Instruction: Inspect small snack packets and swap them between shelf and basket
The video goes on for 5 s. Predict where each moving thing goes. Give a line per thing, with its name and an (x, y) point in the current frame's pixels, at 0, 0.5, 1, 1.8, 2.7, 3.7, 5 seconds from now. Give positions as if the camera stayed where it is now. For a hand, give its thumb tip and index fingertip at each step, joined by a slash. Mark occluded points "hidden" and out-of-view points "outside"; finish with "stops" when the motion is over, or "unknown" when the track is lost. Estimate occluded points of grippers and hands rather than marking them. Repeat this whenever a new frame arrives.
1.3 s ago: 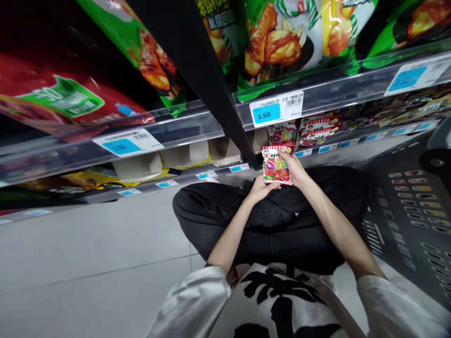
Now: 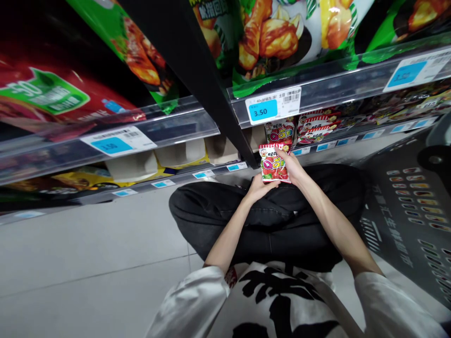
left hand: (280, 182)/(277, 177) (279, 181)/(277, 177) (280, 182)/(276, 176) (280, 181)/(275, 173) (271, 176)/(272, 160) (269, 171)/(274, 178) (272, 172)/(279, 185)
right hand: (274, 148)/(273, 150) (274, 147)/(272, 150) (275, 146)/(273, 150) (277, 146)/(277, 150) (277, 144)/(274, 149) (274, 149)/(277, 149) (280, 145)/(284, 147)

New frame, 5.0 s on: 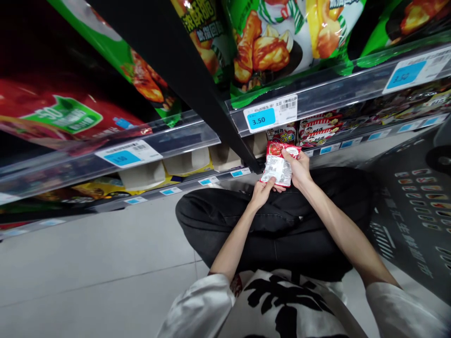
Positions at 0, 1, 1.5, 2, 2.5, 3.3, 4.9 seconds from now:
left hand: (275, 177)/(282, 190) (279, 180)/(285, 189) (278, 180)/(284, 189) (279, 180)/(285, 189) (278, 179)/(285, 189) (278, 179)/(283, 191) (260, 178)/(270, 178)

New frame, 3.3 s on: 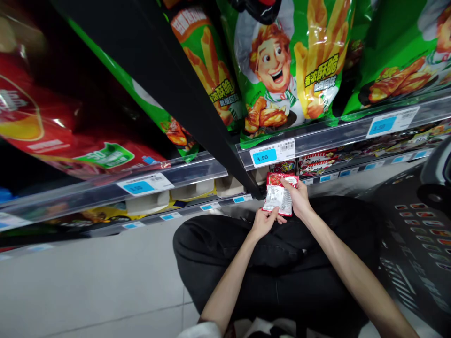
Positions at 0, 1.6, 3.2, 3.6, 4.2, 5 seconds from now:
small red and white candy packet: (280, 194) (276, 192) (273, 193) (271, 192) (275, 193) (280, 193)
left hand: (279, 207)/(284, 220) (261, 206)/(271, 206) (278, 214)/(274, 214) (279, 214)/(275, 216) (280, 213)/(277, 216) (282, 212)/(282, 218)

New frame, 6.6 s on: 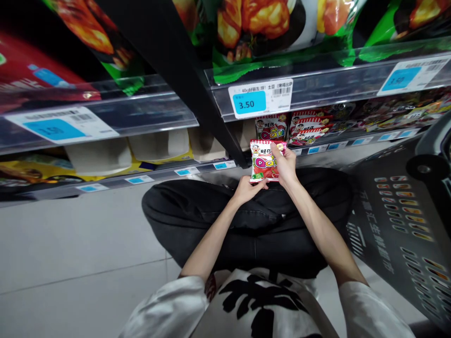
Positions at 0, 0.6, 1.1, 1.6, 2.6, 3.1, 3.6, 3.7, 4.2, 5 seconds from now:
small red and white candy packet: (266, 161) (266, 161) (266, 161) (266, 161) (264, 160) (255, 164) (258, 160) (259, 159) (265, 155) (265, 153)
left hand: (267, 180)/(267, 187) (267, 180)/(267, 187) (267, 180)/(267, 187) (268, 181)/(267, 187) (264, 179)/(260, 186) (246, 175)/(238, 181) (245, 163)/(262, 173) (249, 168)/(263, 178) (262, 173)/(261, 186) (261, 171)/(261, 182)
right hand: (272, 142)/(271, 149) (272, 143)/(270, 149) (272, 141)/(270, 149) (272, 142)/(270, 149) (271, 142)/(270, 149) (273, 143)/(260, 142) (264, 146)/(268, 152) (268, 144)/(272, 151) (276, 142)/(281, 151) (279, 141)/(282, 152)

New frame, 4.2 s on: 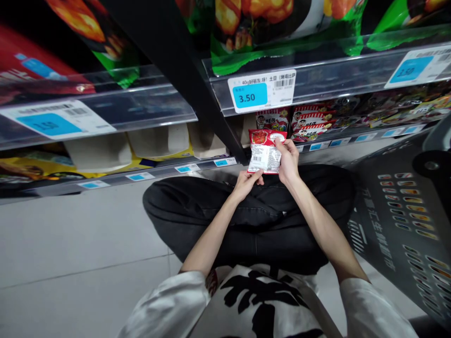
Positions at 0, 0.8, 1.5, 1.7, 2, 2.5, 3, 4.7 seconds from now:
small red and white candy packet: (266, 152) (267, 150) (261, 146) (263, 149) (263, 151) (266, 150) (257, 160) (283, 135)
left hand: (263, 170)/(262, 183) (262, 168)/(262, 179) (249, 161)/(250, 162) (249, 160)/(249, 163) (255, 164)/(252, 162) (258, 166)/(253, 159) (260, 172)/(251, 153) (263, 182)/(276, 166)
right hand: (277, 138)/(282, 148) (281, 137)/(283, 148) (275, 137)/(274, 145) (268, 140)/(266, 142) (255, 156)/(259, 152) (259, 151)/(263, 149) (252, 164)/(252, 152) (273, 142)/(289, 133)

